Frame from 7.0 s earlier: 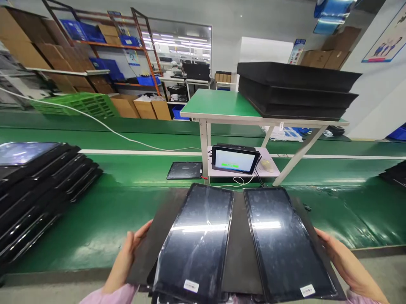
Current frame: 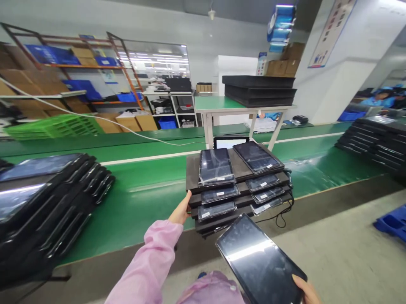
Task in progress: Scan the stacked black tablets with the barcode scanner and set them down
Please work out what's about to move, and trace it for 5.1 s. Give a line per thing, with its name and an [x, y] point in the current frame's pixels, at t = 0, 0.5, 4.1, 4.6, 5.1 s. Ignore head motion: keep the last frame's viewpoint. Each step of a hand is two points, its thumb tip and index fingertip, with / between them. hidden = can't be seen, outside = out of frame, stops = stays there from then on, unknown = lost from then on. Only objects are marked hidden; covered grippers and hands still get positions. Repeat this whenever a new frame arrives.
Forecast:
stack of black foam trays with tablets: [237, 180] [239, 177] hidden hidden [232, 173]
black tablet: [260, 263] [242, 253] hidden hidden hidden
black handheld barcode scanner: [289, 177] hidden [303, 174] [280, 182] [254, 190]
left hand: [193, 190]/[197, 198] [200, 194]/[199, 194] unknown
right hand: [289, 276]/[284, 272] [265, 260]/[261, 267] [293, 164]/[293, 156] unknown

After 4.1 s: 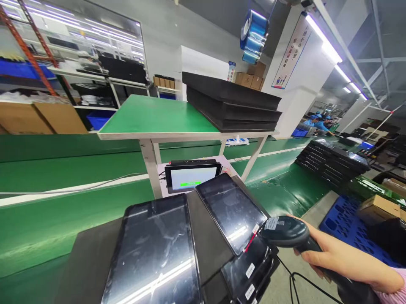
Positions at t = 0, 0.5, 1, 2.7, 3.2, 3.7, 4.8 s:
stack of black foam trays with tablets: hidden hidden [196, 260] [194, 263] hidden hidden [189, 275]
black handheld barcode scanner: [298, 239] [270, 277] outside outside outside outside outside

